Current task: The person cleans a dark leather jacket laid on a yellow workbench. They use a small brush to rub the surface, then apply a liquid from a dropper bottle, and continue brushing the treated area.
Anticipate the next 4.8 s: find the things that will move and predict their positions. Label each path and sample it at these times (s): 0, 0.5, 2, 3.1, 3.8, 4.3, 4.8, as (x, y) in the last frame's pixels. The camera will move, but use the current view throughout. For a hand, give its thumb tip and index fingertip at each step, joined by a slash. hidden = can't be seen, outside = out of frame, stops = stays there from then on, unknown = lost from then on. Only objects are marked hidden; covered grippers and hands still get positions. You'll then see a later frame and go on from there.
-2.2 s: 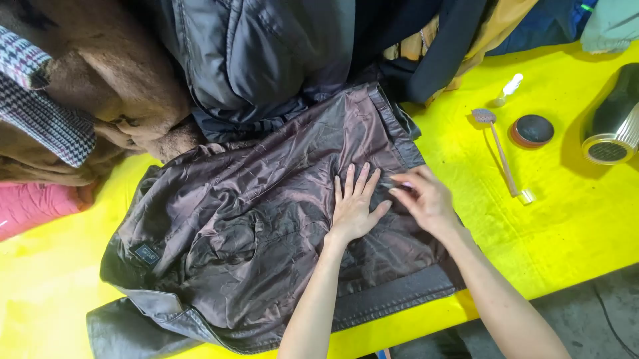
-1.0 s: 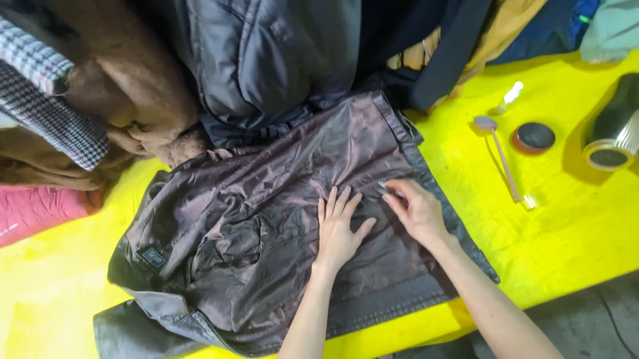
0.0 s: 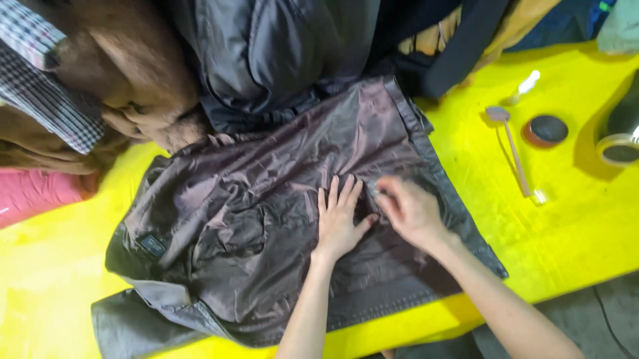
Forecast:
metal thread snips: (384, 193) (397, 180) (369, 209) (380, 186) (334, 215) stops
left hand: (377, 219)/(360, 182) (360, 212)/(351, 194) (367, 229)/(346, 187) (315, 203)/(312, 189) (331, 247)/(310, 198) stops
right hand: (377, 196)/(377, 186) (396, 188)/(400, 178) (364, 214)/(364, 205) (368, 190)/(372, 176) (332, 223)/(328, 209) stops

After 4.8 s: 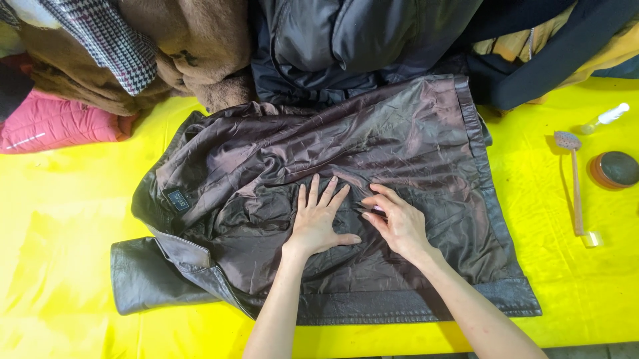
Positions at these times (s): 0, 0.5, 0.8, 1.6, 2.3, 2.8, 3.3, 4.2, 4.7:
metal thread snips: (371, 209) (373, 210) (413, 186) (491, 176) (502, 175) (496, 175) (500, 174) (492, 175) (493, 174)
left hand: (358, 245)/(347, 190) (359, 245)/(346, 190) (361, 246)/(347, 189) (384, 260)/(371, 203) (409, 246)/(403, 199) (471, 188)/(478, 146) (461, 187)/(440, 136) (471, 180)/(464, 162) (451, 180)/(450, 155)
right hand: (364, 215)/(364, 205) (366, 214)/(363, 207) (406, 181)/(409, 171) (475, 172)/(490, 167) (493, 167)/(497, 162) (480, 165)/(485, 169) (487, 164)/(486, 168) (480, 166)/(482, 170) (483, 167)/(482, 172)

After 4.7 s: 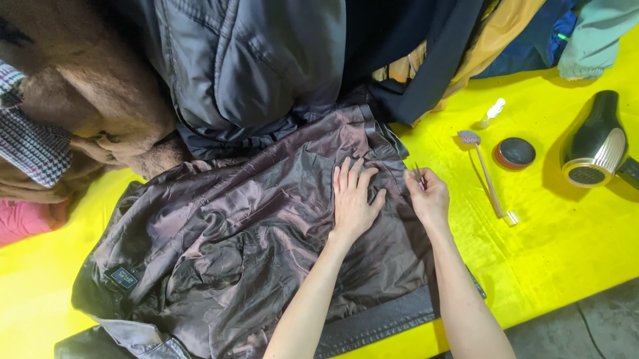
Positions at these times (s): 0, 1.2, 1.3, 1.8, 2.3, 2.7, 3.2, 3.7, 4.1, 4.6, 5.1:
metal thread snips: (419, 177) (412, 177) (413, 181) (452, 175) (427, 180) (413, 180) (411, 177) (410, 178) (417, 180) stops
left hand: (383, 192)/(375, 171) (382, 188)/(375, 172) (381, 188)/(375, 171) (353, 197)/(360, 186) (393, 184)/(388, 169) (386, 187)/(389, 167) (380, 189)/(389, 167) (379, 189)/(389, 168) (396, 190)/(389, 166) (390, 194)/(389, 166) (389, 194)/(389, 166)
right hand: (409, 173)/(410, 178) (400, 177)/(402, 180) (387, 181)/(396, 180) (447, 162)/(441, 157) (419, 187)/(410, 162) (409, 189)/(400, 173) (406, 183)/(398, 172) (410, 182)/(401, 174) (419, 187)/(409, 174) (413, 190)/(403, 179) (413, 188)/(404, 177)

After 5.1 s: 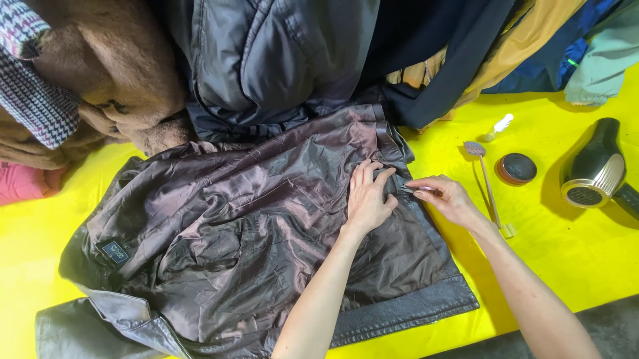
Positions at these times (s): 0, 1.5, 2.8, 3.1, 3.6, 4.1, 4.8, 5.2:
dark leather jacket: (264, 239) (263, 240) (267, 232) (260, 245) (270, 244) (272, 242) (267, 226) (267, 224)
metal thread snips: (415, 189) (427, 176) (422, 174) (423, 182) (360, 223) (349, 239) (334, 219) (328, 262)
left hand: (390, 199)/(393, 170) (394, 187)/(391, 170) (383, 180)/(381, 181) (371, 204)/(373, 187) (285, 212)/(292, 190) (303, 282)/(304, 252) (268, 223)/(268, 206) (269, 228)/(266, 208)
right hand: (414, 195)/(406, 184) (402, 181)/(409, 178) (403, 178)/(416, 192) (419, 182)/(424, 164) (356, 232)/(341, 212) (350, 236)/(334, 224) (343, 223)/(327, 206) (333, 264)/(320, 249)

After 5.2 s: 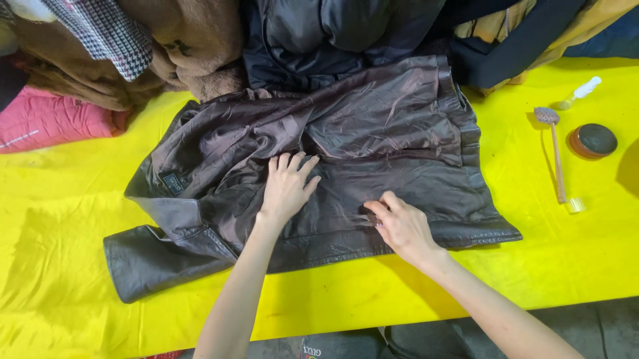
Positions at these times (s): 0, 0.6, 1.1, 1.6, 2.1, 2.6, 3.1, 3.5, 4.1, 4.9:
dark leather jacket: (315, 177) (311, 181) (311, 177) (308, 179) (321, 195) (311, 211) (314, 199) (317, 194) (322, 212) (322, 213)
metal thread snips: (373, 218) (441, 207) (444, 214) (472, 205) (507, 226) (459, 163) (509, 168) (536, 155) (541, 171) (541, 171)
left hand: (318, 179)/(316, 160) (362, 246)/(353, 199) (354, 246)/(346, 196) (354, 247)/(347, 201) (302, 220)/(294, 190) (308, 271)/(304, 245) (374, 211)/(365, 175) (375, 212)/(366, 174) (368, 207)/(369, 201) (168, 277)/(160, 278)
right hand: (378, 221)/(367, 206) (435, 215)/(437, 195) (436, 217)/(443, 197) (458, 204)/(485, 186) (488, 235)/(500, 215) (443, 166)/(464, 149) (500, 170)/(506, 165) (532, 157)/(539, 150) (460, 147)/(474, 135) (552, 283)/(544, 280)

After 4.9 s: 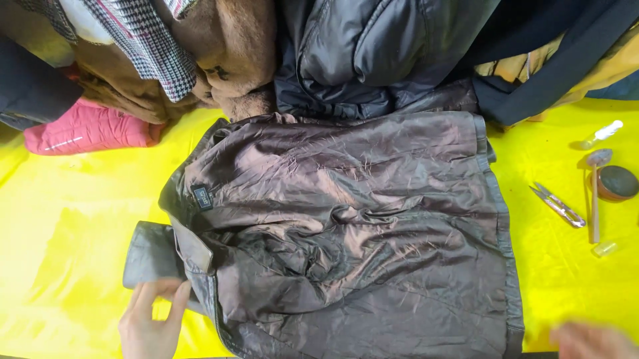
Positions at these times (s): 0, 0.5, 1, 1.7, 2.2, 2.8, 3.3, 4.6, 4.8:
dark leather jacket: (339, 234) (333, 241) (329, 240) (328, 210) (328, 216) (339, 210) (339, 201) stops
left hand: (190, 286)/(182, 286) (205, 286)/(187, 304) (172, 277)/(176, 280) (253, 244)/(235, 216) (234, 266)/(228, 237) (278, 143)/(263, 126) (268, 110)/(258, 111) (318, 228)/(310, 189) (200, 210)/(185, 210)

